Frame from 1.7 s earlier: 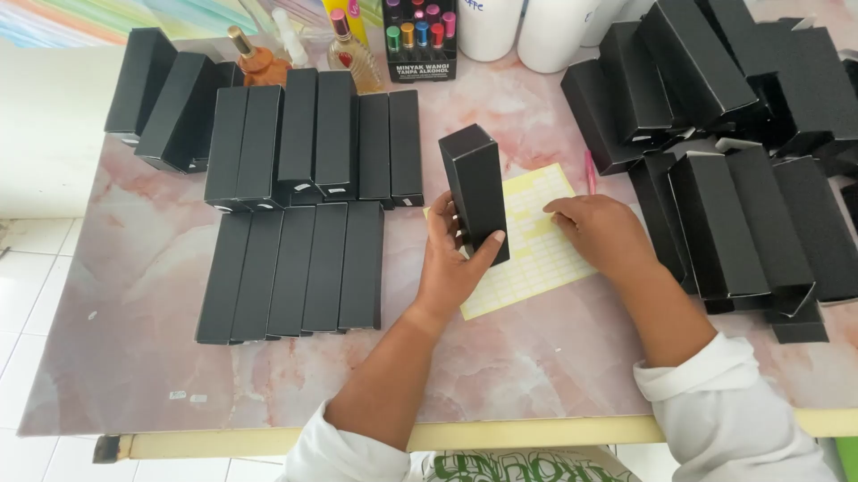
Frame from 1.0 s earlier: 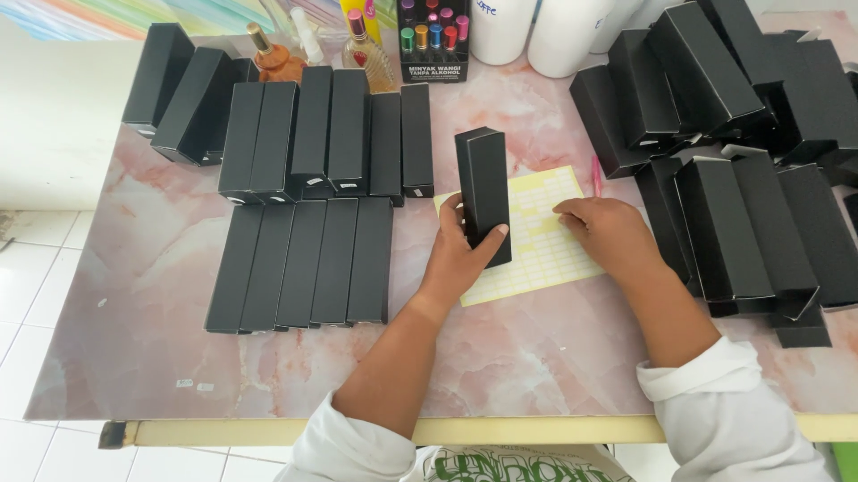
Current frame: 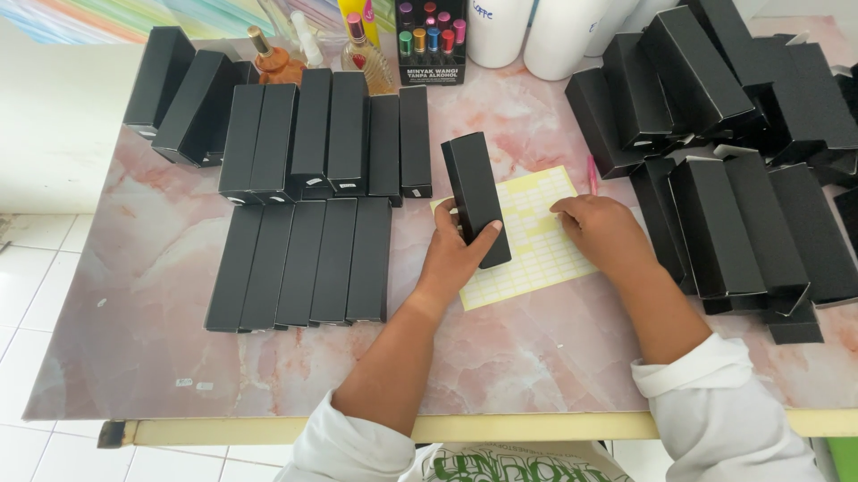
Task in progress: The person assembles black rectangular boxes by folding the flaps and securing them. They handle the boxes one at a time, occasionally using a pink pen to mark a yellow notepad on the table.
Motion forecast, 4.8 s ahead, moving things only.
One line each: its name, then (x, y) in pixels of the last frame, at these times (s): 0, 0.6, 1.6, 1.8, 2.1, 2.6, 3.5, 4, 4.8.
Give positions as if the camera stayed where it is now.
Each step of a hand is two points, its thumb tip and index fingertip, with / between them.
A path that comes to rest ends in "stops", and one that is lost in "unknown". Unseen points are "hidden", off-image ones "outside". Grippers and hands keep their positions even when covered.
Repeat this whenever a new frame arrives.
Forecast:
black rectangular box: (476, 198) (479, 198) (498, 199) (491, 208) (507, 220) stops
small white sticker label: hidden hidden hidden (562, 203) (544, 214) (529, 235) (528, 236) (523, 239) (530, 235)
left hand: (501, 226)/(459, 205) (504, 227)/(460, 204) (511, 228)/(473, 197) (508, 229)/(465, 198) (529, 243)/(507, 200) (526, 239)/(527, 224) (523, 239)/(528, 229) (517, 242)/(518, 236) (477, 226)/(483, 219)
right hand: (566, 217)/(558, 212) (559, 226)/(561, 220) (569, 209)/(568, 204) (569, 209)/(567, 201) (552, 217)/(549, 211) (538, 236)/(532, 232) (530, 243)/(533, 239) (530, 244)/(530, 237) (540, 242)/(537, 233)

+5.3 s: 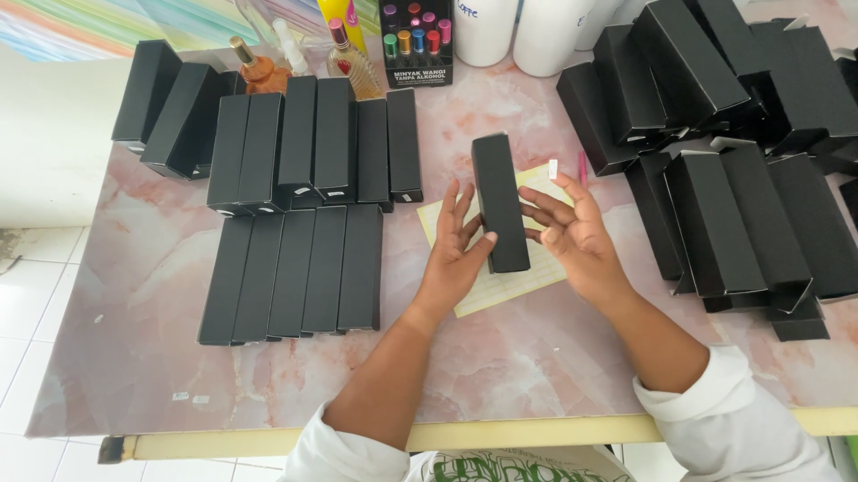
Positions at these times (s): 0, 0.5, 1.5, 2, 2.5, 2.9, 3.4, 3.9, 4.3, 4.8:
black rectangular box: (500, 204) (480, 198) (473, 190) (466, 192) (468, 191) (527, 232) (551, 261) (553, 259) (545, 264) (550, 259)
small white sticker label: (552, 169) (515, 257) (512, 253) (509, 251) (511, 252) hidden hidden hidden hidden hidden
left hand: (492, 237)/(454, 180) (477, 217)/(457, 196) (484, 226)/(443, 191) (472, 226)/(442, 196) (477, 228)/(442, 194) (507, 271)/(500, 213) (559, 307)/(539, 239) (545, 296)/(539, 233) (553, 258)/(548, 254) (532, 258)/(543, 234)
right hand: (546, 231)/(555, 176) (516, 260)/(523, 257) (516, 251)/(527, 249) (516, 255)/(548, 259) (516, 255)/(546, 266) (579, 206)/(591, 159) (571, 202)/(566, 189) (565, 212)/(591, 211) (572, 223)/(576, 191) (600, 197)/(607, 163)

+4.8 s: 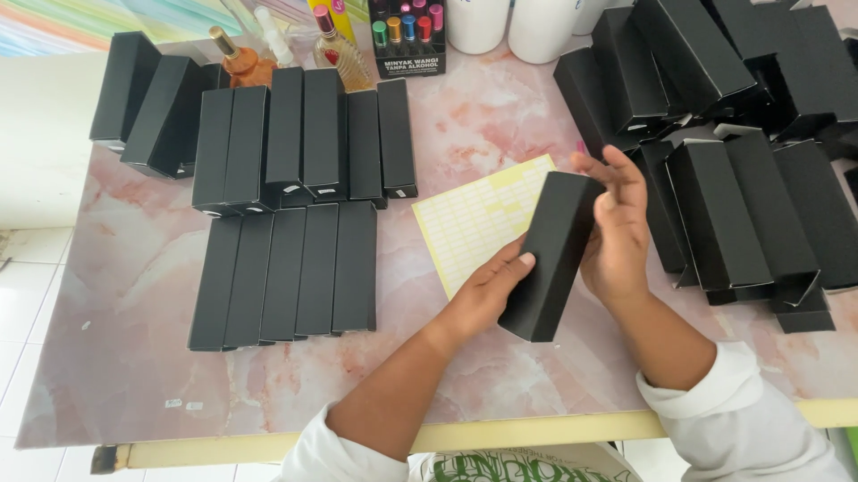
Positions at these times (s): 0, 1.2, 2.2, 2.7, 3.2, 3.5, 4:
black rectangular box: (551, 256) (531, 249) (456, 232) (207, 281) (203, 280) (197, 284) (196, 274)
left hand: (532, 255)/(543, 229) (499, 245)/(508, 207) (433, 304)/(442, 278) (230, 347)/(140, 350) (224, 337)/(123, 354) (235, 333)/(109, 370) (454, 251)/(450, 221)
right hand: (602, 191)/(609, 154) (562, 175)/(567, 175) (490, 195)/(484, 166) (205, 224)/(187, 199) (208, 242)/(188, 229) (211, 248)/(183, 229) (445, 190)/(430, 167)

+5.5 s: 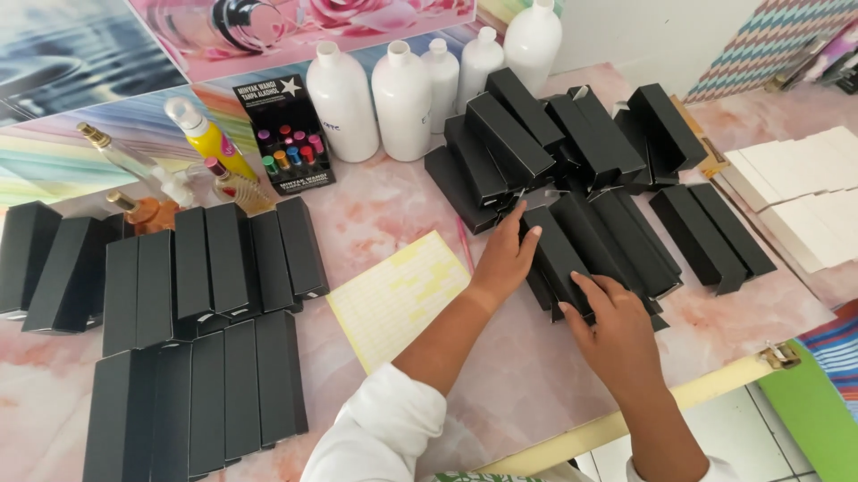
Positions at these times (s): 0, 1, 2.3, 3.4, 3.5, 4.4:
black rectangular box: (559, 261) (399, 295) (417, 296) (407, 280) (408, 283) (401, 277)
left hand: (537, 228)/(522, 202) (374, 305)/(369, 284) (398, 306)/(374, 271) (382, 287)/(364, 271) (382, 288)/(366, 272) (370, 284)/(364, 274)
right hand: (566, 307)/(576, 271) (420, 262)/(418, 259) (439, 272)/(437, 252) (449, 273)/(451, 227) (452, 272)/(451, 229) (440, 269)/(444, 256)

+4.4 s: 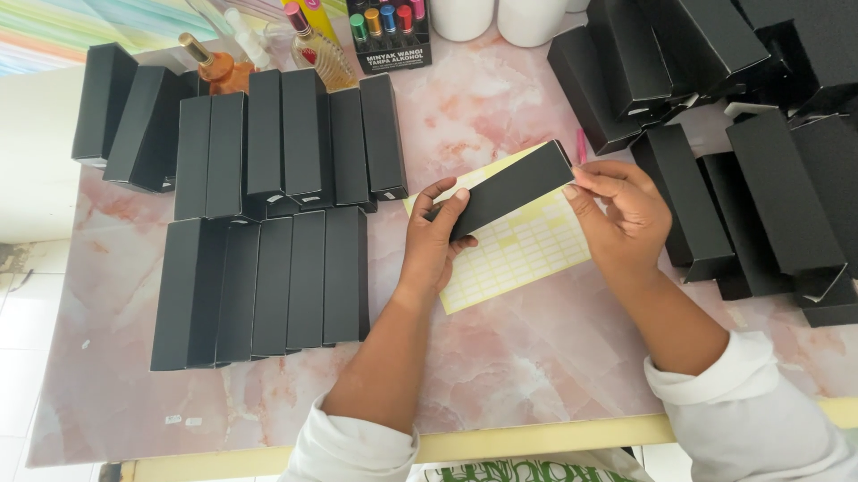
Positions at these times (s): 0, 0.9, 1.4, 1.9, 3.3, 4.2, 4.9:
black rectangular box: (504, 190) (510, 184) (589, 209) (596, 200) (474, 236) (475, 214) (469, 227)
left hand: (463, 193)/(455, 182) (488, 207)/(447, 177) (551, 291)/(543, 200) (569, 293)/(580, 221) (404, 185)/(416, 171) (436, 188)/(420, 163) (442, 189)/(416, 165)
right hand: (559, 188)/(571, 171) (586, 181)/(590, 163) (632, 145)/(633, 129) (603, 165)/(643, 123) (513, 326)/(493, 219) (497, 302)/(476, 249) (497, 293)/(493, 213)

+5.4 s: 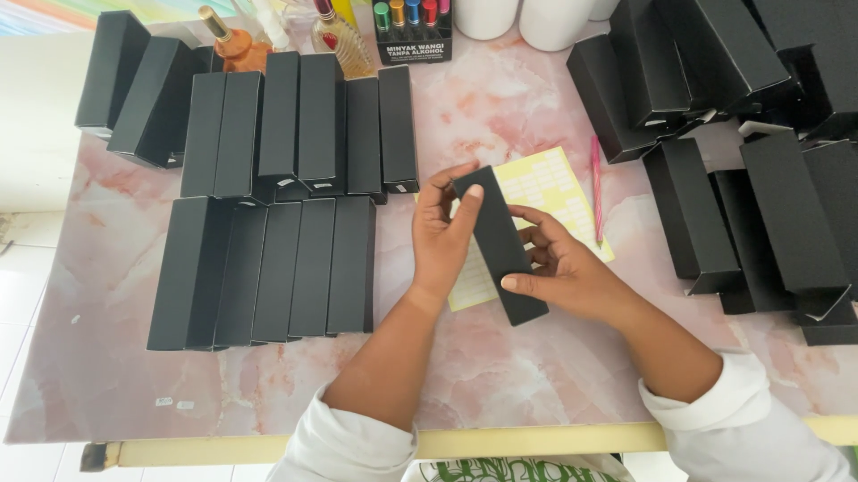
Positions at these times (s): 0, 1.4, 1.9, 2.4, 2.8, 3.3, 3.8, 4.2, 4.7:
black rectangular box: (500, 245) (496, 219) (507, 219) (495, 207) (489, 200) (472, 191) (493, 194) (503, 210) (502, 218)
left hand: (478, 188)/(469, 168) (450, 193)/(442, 155) (476, 190)/(439, 157) (471, 181)/(427, 160) (465, 180)/(419, 162) (444, 177)/(391, 172) (449, 181)/(415, 163) (484, 192)/(428, 157) (494, 202)/(447, 151)
right hand: (507, 283)/(508, 212) (526, 298)/(512, 206) (572, 308)/(524, 211) (549, 283)/(526, 224) (548, 246)/(561, 186) (557, 229)/(566, 209) (572, 215)/(577, 188) (547, 241)/(546, 195) (546, 224)/(527, 197)

